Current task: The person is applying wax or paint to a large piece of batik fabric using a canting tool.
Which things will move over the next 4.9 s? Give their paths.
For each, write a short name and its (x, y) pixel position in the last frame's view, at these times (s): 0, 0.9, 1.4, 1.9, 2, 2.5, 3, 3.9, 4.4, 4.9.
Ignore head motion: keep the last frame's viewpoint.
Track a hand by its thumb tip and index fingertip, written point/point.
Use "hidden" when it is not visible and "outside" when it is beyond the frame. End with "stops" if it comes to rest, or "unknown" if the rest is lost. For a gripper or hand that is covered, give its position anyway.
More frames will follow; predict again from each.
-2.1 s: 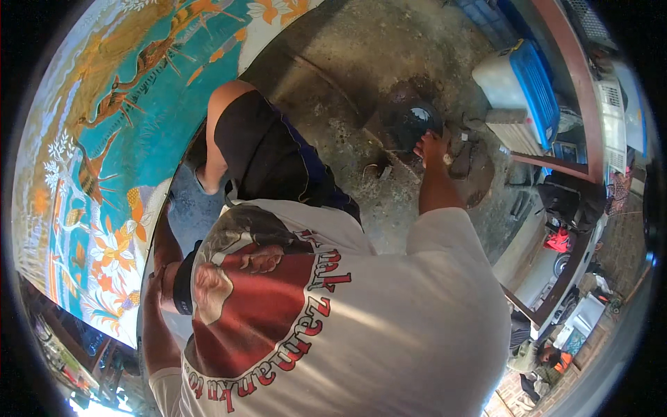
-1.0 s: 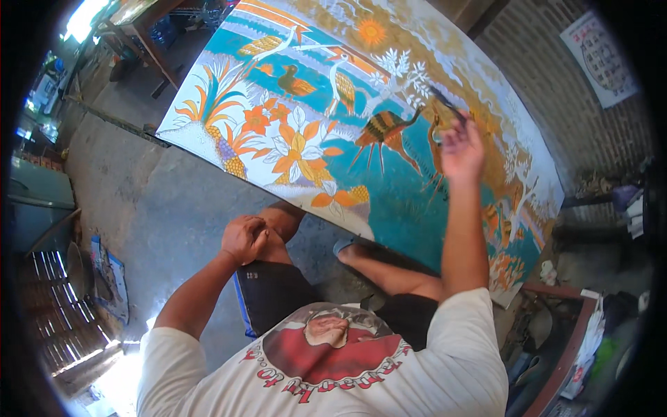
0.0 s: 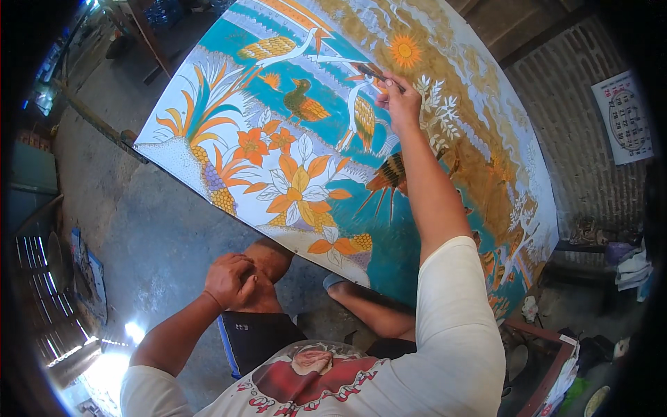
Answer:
dark-handled wax brush (canting tool): (377, 76) (374, 73) (378, 75) (382, 79) (382, 80) (384, 79) (400, 93) (432, 395) outside outside
right hand: (389, 81)/(385, 75) (385, 78)/(380, 71) (388, 80)/(383, 74) (392, 83)/(387, 78) (392, 83)/(387, 78) (394, 82)/(389, 77) (423, 107)/(416, 101) (437, 402)/(434, 398) outside outside

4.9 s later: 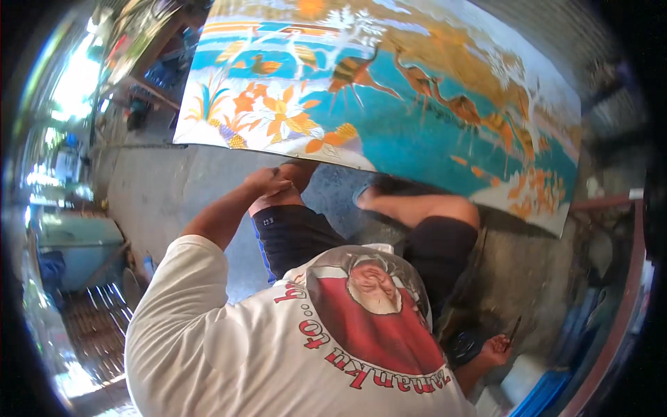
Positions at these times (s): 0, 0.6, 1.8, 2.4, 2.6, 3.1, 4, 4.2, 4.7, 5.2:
dark-handled wax brush (canting tool): (514, 332) (401, 18) (301, 26) stops
left hand: (290, 183)/(277, 175) (275, 188)/(272, 180) (269, 183)/(267, 181) stops
right hand: (512, 345)/(512, 338) (427, 21)/(416, 19) (306, 24)/(304, 23) (308, 23)/(307, 22) (308, 24)/(307, 23) (309, 24)/(306, 23) (310, 24)/(307, 23) (312, 24)/(310, 23) (311, 23)/(309, 22) (307, 26)/(305, 25)

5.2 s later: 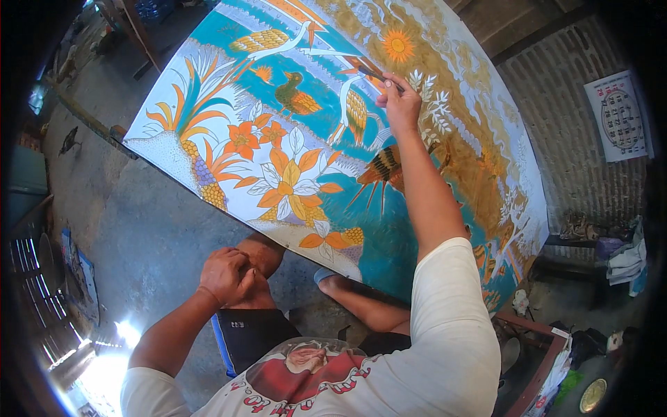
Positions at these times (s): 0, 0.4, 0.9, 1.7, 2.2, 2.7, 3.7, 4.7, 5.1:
right hand: (387, 81)/(384, 76) (389, 86)/(385, 80) (388, 88)/(384, 82) (392, 87)/(389, 82) (395, 93)/(391, 86) (392, 97)/(389, 89) stops

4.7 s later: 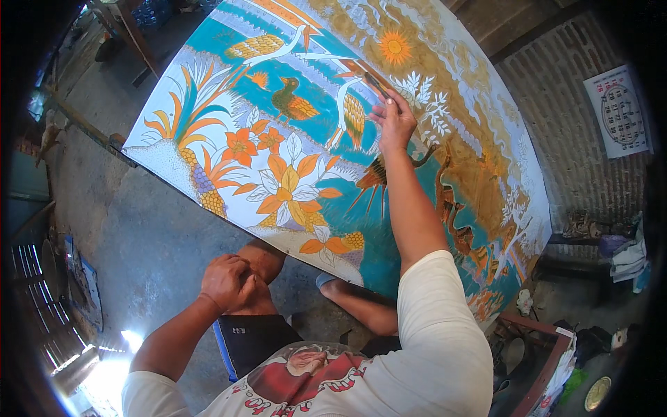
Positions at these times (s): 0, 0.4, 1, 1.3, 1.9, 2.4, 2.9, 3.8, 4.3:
dark-handled wax brush (canting tool): (379, 88) (375, 89) (371, 88) (371, 88) (371, 87) (374, 90) (361, 122) (440, 391) hidden
left hand: (252, 280)/(247, 271) (252, 280)/(246, 272) (252, 280)/(247, 272) (252, 280)/(245, 271) (252, 280)/(246, 271) (252, 280)/(247, 272) (253, 278)/(246, 271) (277, 267)/(271, 246) (254, 231)/(236, 213)

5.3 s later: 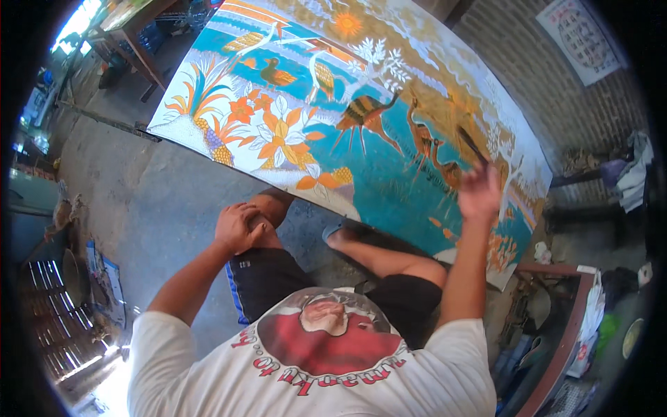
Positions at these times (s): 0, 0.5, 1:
dark-handled wax brush (canting tool): (473, 147) (348, 52) (343, 51)
left hand: (263, 228)/(259, 210) (251, 214)/(248, 210) (252, 215)/(249, 210)
right hand: (494, 170)/(486, 157) (357, 54)/(354, 51) (351, 53)/(349, 50)

